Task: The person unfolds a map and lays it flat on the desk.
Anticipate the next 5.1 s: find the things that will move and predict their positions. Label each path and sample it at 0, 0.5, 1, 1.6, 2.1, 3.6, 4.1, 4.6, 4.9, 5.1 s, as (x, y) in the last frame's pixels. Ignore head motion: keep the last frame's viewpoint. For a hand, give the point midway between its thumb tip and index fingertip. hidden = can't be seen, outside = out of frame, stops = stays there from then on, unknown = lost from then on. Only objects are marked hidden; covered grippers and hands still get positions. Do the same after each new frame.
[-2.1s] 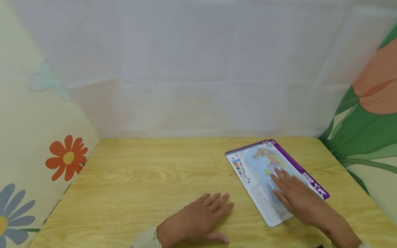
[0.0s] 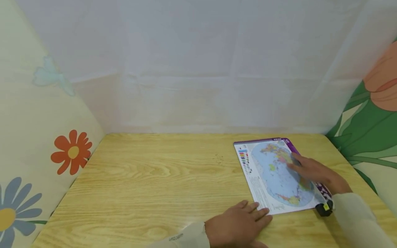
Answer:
left hand: (265, 234) (258, 228) (256, 218) (249, 195) (246, 187) (244, 183) (248, 180) (249, 176) (250, 177) (252, 178)
right hand: (283, 158) (284, 161) (286, 161) (296, 166) (298, 170) (302, 171) (301, 171) unknown

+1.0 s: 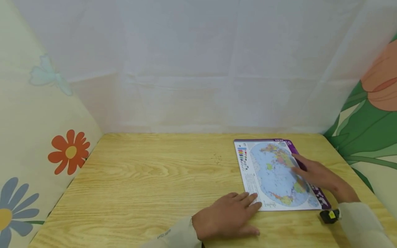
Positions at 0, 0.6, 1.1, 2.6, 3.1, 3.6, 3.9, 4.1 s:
left hand: (254, 217) (247, 194) (244, 186) (242, 182) (246, 179) (247, 176) (248, 177) (250, 178)
right hand: (284, 161) (294, 165) (296, 169) (300, 170) (299, 171) unknown

